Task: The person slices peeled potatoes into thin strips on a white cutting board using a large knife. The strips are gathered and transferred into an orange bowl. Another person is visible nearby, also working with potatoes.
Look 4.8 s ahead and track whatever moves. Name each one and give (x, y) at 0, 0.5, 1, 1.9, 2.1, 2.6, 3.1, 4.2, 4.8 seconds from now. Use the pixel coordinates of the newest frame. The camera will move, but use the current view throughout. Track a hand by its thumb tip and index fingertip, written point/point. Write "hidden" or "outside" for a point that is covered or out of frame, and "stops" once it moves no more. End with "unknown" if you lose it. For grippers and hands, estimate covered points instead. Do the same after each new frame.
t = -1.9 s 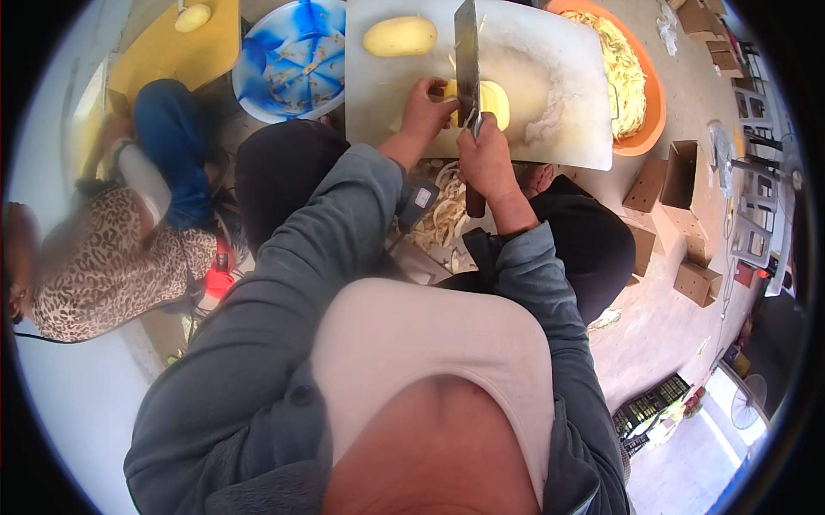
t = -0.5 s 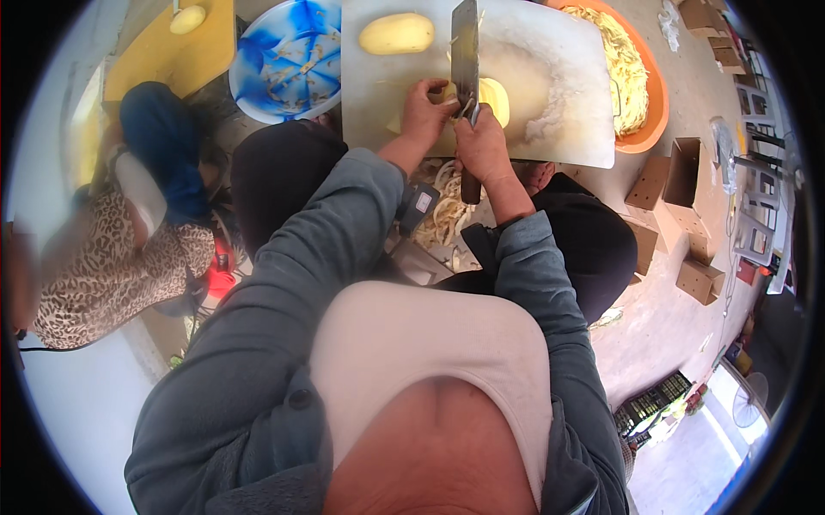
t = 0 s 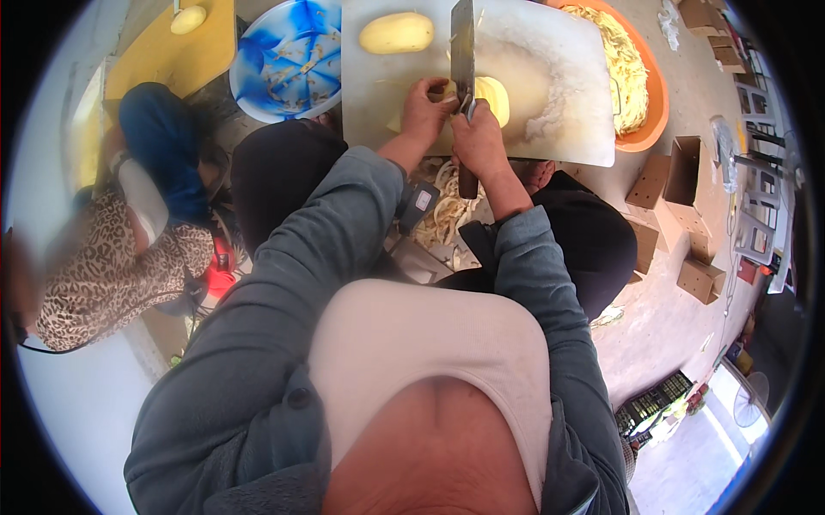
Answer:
cleaver with wooden handle: (464, 70) (457, 67) (491, 58) (623, 122) (629, 134) (613, 143) (599, 131) (622, 148) (610, 140)
peeled yellow potato: (480, 98) (478, 97) (459, 109) (483, 103) (483, 103) (485, 105) (484, 102) (469, 100) (464, 103)
left hand: (456, 100)/(444, 85) (455, 99)/(442, 84) (460, 99)/(444, 83) (488, 135)/(492, 79) (484, 132)/(491, 83) (481, 132)/(490, 86) (487, 135)/(486, 78) (492, 125)/(499, 85) (494, 122)/(496, 93)
right hand: (458, 115)/(464, 115) (453, 111)/(459, 112) (485, 101)/(486, 98) (616, 153)/(603, 148) (621, 162)/(608, 154) (606, 172)/(593, 168) (586, 153)/(582, 155) (615, 163)/(609, 167) (605, 161)/(594, 169)

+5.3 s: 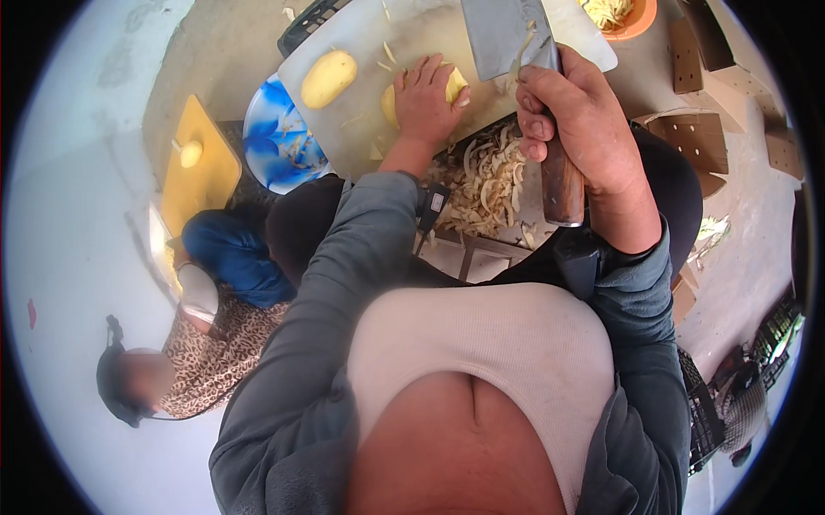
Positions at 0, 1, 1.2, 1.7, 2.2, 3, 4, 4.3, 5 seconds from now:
cleaver with wooden handle: (516, 44) (453, 68) (459, 64) (459, 62) (440, 41) (442, 57) (439, 48) (439, 55) (428, 43)
left hand: (465, 91)/(448, 67) (448, 105)/(439, 77) (450, 103)/(439, 78) (459, 105)/(455, 84) stops
right hand: (523, 72)/(523, 85) (483, 127)/(491, 110) (490, 120)/(497, 103) (494, 107)/(486, 80) (485, 93)/(466, 49) (487, 101)/(468, 62) (482, 93)/(465, 59) stops

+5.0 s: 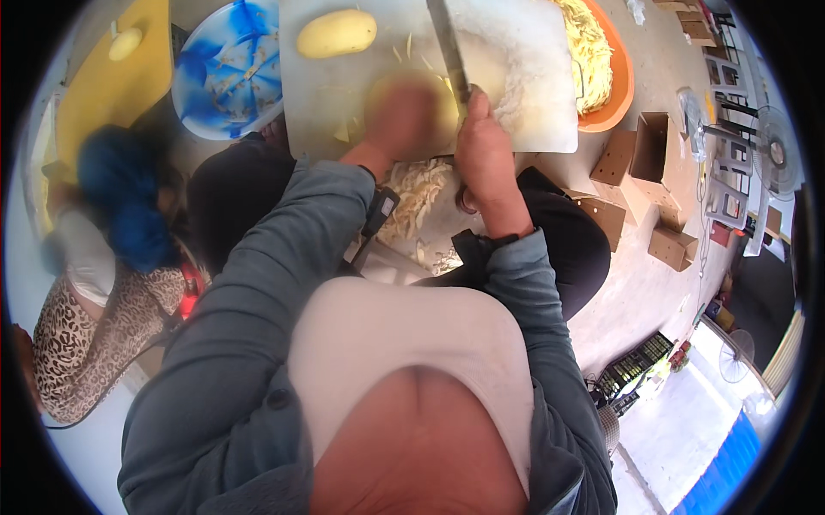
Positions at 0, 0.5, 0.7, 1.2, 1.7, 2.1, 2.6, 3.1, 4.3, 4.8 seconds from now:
cleaver with wooden handle: (454, 62) (440, 76) (453, 64) (437, 76) (436, 74) (434, 76) (429, 73) (442, 73) (431, 74) (435, 71)
right hand: (469, 129)/(472, 97) (462, 131)/(463, 103) (468, 129)/(471, 100) (460, 136)/(459, 112) (458, 133)/(458, 111) (458, 135)/(457, 113) (450, 135)/(452, 114) (458, 134)/(462, 111) (452, 134)/(454, 113) (454, 135)/(456, 115)

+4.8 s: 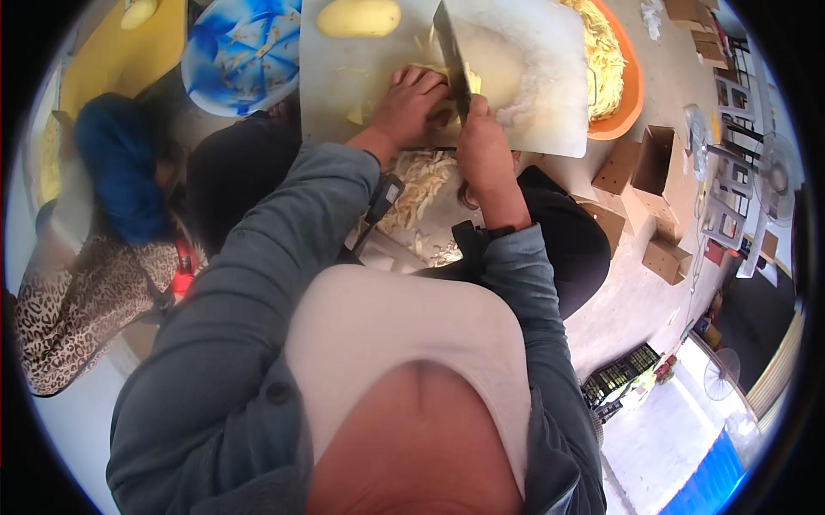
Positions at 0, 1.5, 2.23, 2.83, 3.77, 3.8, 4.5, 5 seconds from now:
cleaver with wooden handle: (455, 64) (450, 61) (450, 65) (443, 60) (447, 60) (446, 60) (439, 66) (435, 63)

